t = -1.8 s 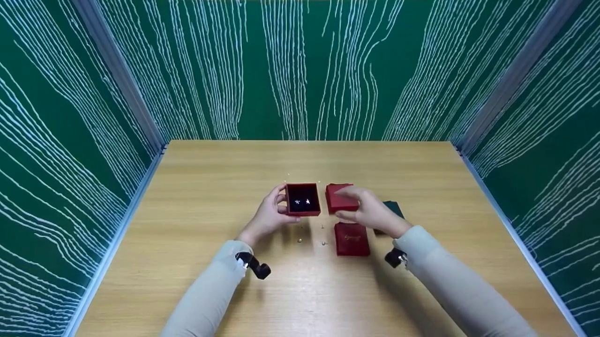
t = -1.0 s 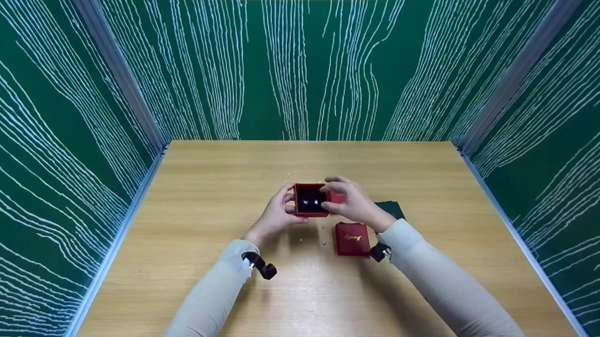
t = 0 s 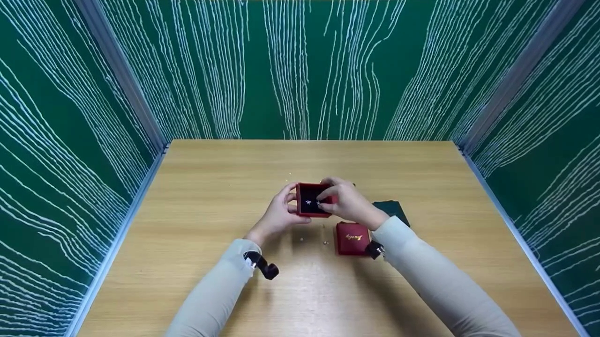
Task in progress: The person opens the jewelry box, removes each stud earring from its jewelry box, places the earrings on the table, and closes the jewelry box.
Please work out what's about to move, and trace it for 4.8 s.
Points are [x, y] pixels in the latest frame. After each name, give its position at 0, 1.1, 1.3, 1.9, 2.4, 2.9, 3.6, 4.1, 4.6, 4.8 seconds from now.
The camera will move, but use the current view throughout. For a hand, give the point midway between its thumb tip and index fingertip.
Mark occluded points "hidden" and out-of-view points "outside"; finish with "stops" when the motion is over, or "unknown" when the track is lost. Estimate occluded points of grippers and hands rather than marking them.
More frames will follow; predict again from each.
red jewelry box base with black lining: [314, 199] [309, 199] [305, 199] [294, 199] [292, 199] [293, 199] [290, 200] [293, 199] [297, 199] [299, 199]
small silver stud earring: [318, 203] [319, 197] [319, 195] [324, 199] [323, 210] stops
small silver stud earring: [308, 202] [303, 202] [300, 201] [288, 201] [287, 201] [288, 202] [286, 202] [288, 201] [292, 200] [295, 202]
left hand: [317, 199] [312, 199] [309, 199] [298, 199] [296, 199] [297, 200] [294, 200] [296, 199] [301, 199] [304, 200]

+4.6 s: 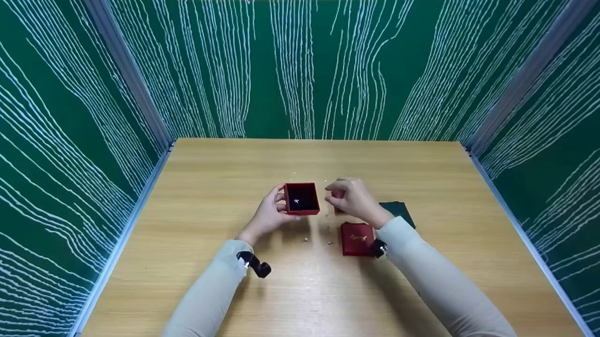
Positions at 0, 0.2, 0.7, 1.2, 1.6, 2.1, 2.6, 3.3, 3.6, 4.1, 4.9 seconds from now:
red jewelry box base with black lining: [302, 198] [304, 199] [308, 200] [309, 199] [310, 200] [310, 200] [300, 199] [288, 199] stops
small silver stud earring: [296, 200] [299, 202] [304, 202] [306, 202] [306, 203] [306, 204] [309, 200] [313, 202] [311, 205] [308, 209] [308, 214]
left hand: [305, 199] [308, 200] [314, 199] [316, 199] [316, 199] [315, 198] [305, 198] [291, 199] stops
right hand: [336, 194] [331, 196] [319, 203] [317, 202] [317, 203] [318, 204] [321, 200] [325, 201] [322, 203] [321, 204] [321, 213]

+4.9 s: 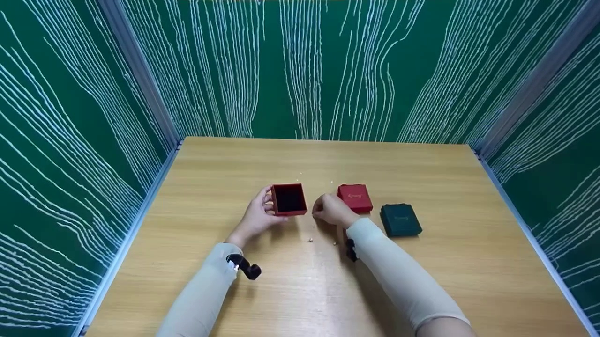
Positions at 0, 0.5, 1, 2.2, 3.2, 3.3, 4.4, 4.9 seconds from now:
red jewelry box base with black lining: [289, 199] [290, 199] [298, 199] [303, 198] [302, 199] [302, 198] [306, 198] [309, 199]
red jewelry box lid with gold lettering: [357, 242] [357, 242] [357, 242] [357, 242] [364, 242] [364, 242] [362, 209] [348, 201]
left hand: [293, 200] [294, 199] [302, 199] [307, 198] [307, 199] [307, 199] [311, 199] [314, 198]
right hand: [326, 213] [335, 203] [347, 203] [365, 226] [366, 239] [366, 239] [365, 209] [349, 200]

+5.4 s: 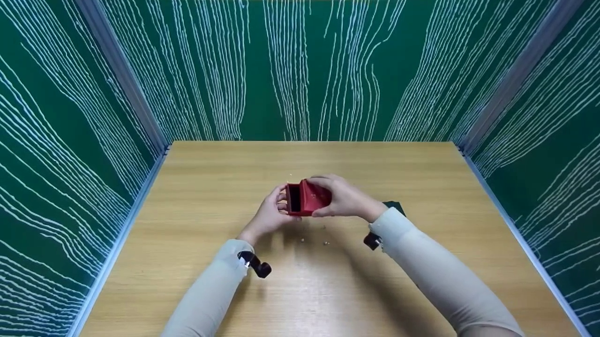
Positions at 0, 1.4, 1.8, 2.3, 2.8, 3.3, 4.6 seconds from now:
red jewelry box base with black lining: [300, 200] [307, 205] [307, 205] [305, 205] [298, 204] [293, 202] [269, 216]
red jewelry box lid with gold lettering: [316, 197] [306, 197] [306, 196] [304, 197] [297, 197] [293, 195] [269, 207]
left hand: [307, 199] [309, 198] [308, 198] [306, 190] [299, 188] [294, 186] [272, 202]
right hand: [321, 196] [324, 185] [328, 188] [326, 187] [320, 187] [316, 186] [293, 207]

